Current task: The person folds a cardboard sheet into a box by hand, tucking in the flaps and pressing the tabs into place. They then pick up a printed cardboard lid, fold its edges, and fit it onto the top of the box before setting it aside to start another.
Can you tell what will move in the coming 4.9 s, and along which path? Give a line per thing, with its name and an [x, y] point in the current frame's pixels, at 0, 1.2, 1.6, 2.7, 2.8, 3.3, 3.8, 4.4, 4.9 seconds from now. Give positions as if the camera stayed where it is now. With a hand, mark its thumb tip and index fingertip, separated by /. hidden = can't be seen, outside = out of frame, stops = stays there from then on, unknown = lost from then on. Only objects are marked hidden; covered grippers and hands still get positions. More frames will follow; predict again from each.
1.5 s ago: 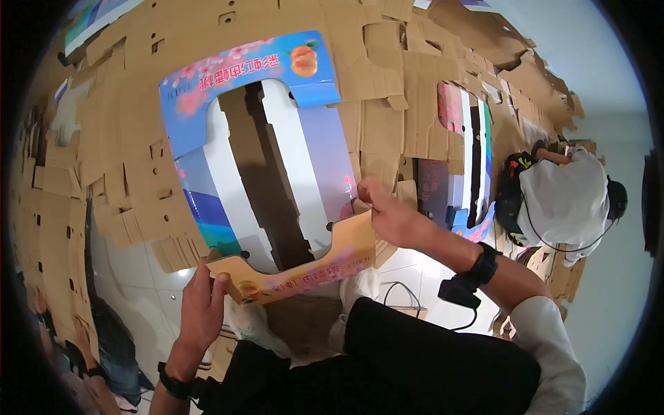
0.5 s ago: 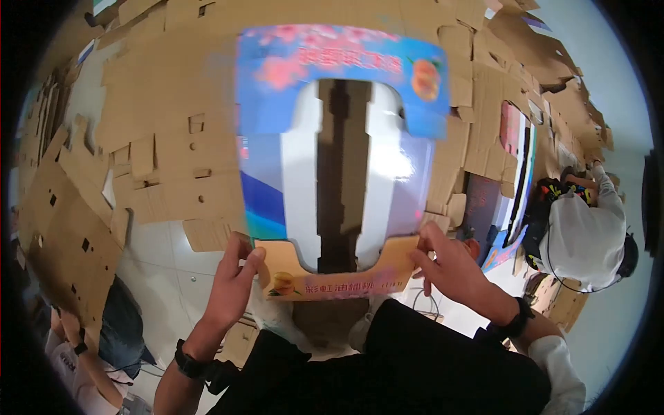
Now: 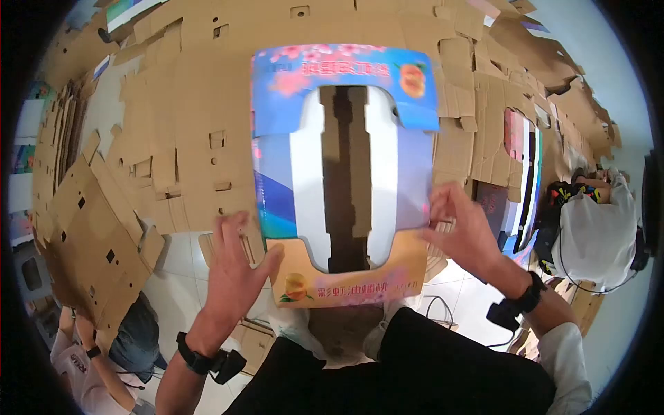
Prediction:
blue and orange printed peach box: [344, 176] [551, 207] [555, 217] [531, 328] stops
half-folded pink, purple and green box: [510, 187] [510, 187] [510, 187] [511, 234] [515, 240] [516, 249] [498, 261] [486, 301] [482, 307]
left hand: [277, 249]/[259, 221] [230, 231]/[225, 200] [229, 246]/[227, 211] [221, 248]/[220, 212] [224, 247]/[218, 213] [287, 285]/[313, 264] [234, 232]/[256, 209] [231, 235]/[252, 204] [233, 231]/[253, 202]
right hand: [421, 230]/[433, 211] [504, 120]/[513, 40] [570, 207]/[580, 182] [502, 212]/[507, 165] [500, 227]/[507, 179] [497, 231]/[505, 187] [471, 301]/[482, 264] [480, 293]/[488, 293] [482, 285]/[485, 272]

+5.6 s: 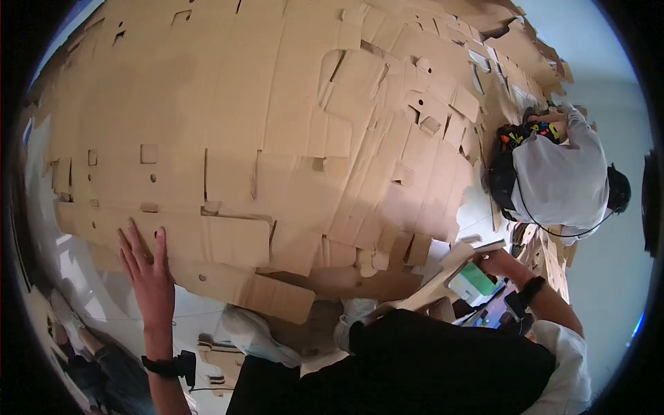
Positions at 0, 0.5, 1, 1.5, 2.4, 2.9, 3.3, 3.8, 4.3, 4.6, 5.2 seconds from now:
half-folded pink, purple and green box: [465, 285] [469, 298] stops
cardboard box blank with purple and peach print: hidden hidden [252, 114] [252, 114] [252, 114] [252, 114] [166, 107] [219, 109] [227, 115] [224, 117] [220, 125]
left hand: [152, 260]/[158, 227] [154, 263]/[156, 234] [157, 260]/[157, 229] [157, 260]/[156, 229] [174, 278]/[174, 236] [154, 258]/[128, 227] [129, 216]/[140, 201] [78, 212]/[67, 184] [181, 287]/[165, 260] [212, 301]/[196, 263] [202, 294]/[176, 246]
right hand: [475, 267]/[469, 260] [481, 249]/[486, 249] [433, 301]/[435, 282] [454, 251]/[446, 258] [429, 168]/[425, 189] [379, 98]/[389, 104] [339, 136]/[334, 151] [354, 208]/[350, 218] [382, 215]/[382, 214] [347, 263]/[349, 220] [365, 179]/[359, 196]

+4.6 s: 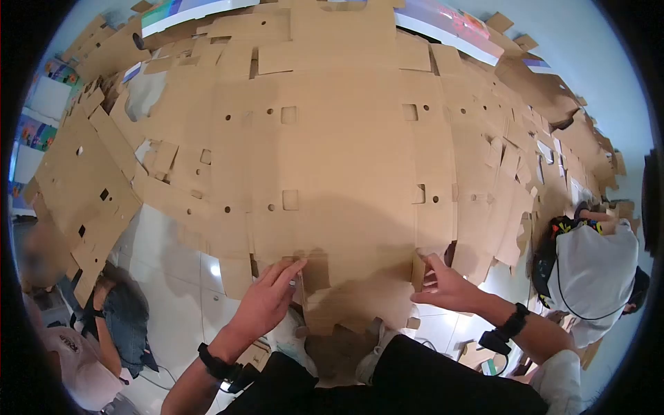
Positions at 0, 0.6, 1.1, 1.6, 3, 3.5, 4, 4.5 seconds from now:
cardboard box blank with purple and peach print: [351, 161] [348, 166] [348, 161] [341, 159] [322, 179] [326, 179] [344, 180] [363, 177]
left hand: [295, 294]/[299, 259] [285, 287]/[284, 241] [285, 273]/[284, 243] [278, 271]/[273, 241] [237, 290]/[222, 228] [227, 260]/[231, 253] [299, 281]/[312, 272] [330, 261]/[379, 262]
right hand: [413, 294]/[420, 265] [444, 235]/[435, 246] [483, 240]/[481, 213] [480, 218]/[492, 185] [394, 254]/[377, 225] [399, 253]/[382, 225] [400, 253]/[384, 224] [414, 234]/[433, 204]

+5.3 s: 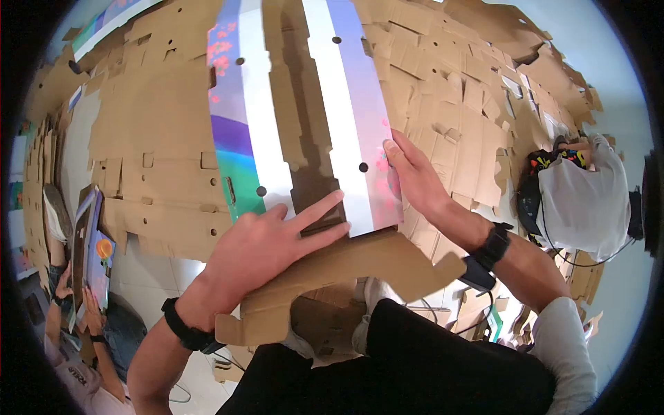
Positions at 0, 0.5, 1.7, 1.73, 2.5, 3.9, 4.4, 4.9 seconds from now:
left hand: [291, 240]/[342, 229] [313, 269]/[372, 264] [325, 221]/[347, 198] [327, 223]/[347, 197] [320, 261]/[340, 225] [317, 243]/[319, 227] [270, 230]/[232, 181] [246, 228]/[235, 184]
right hand: [388, 142]/[378, 134] [390, 175]/[386, 143] [398, 236]/[406, 195] [398, 233]/[408, 190] [400, 201]/[395, 187] [373, 194]/[398, 175] [365, 186]/[370, 160] [358, 213]/[362, 183]

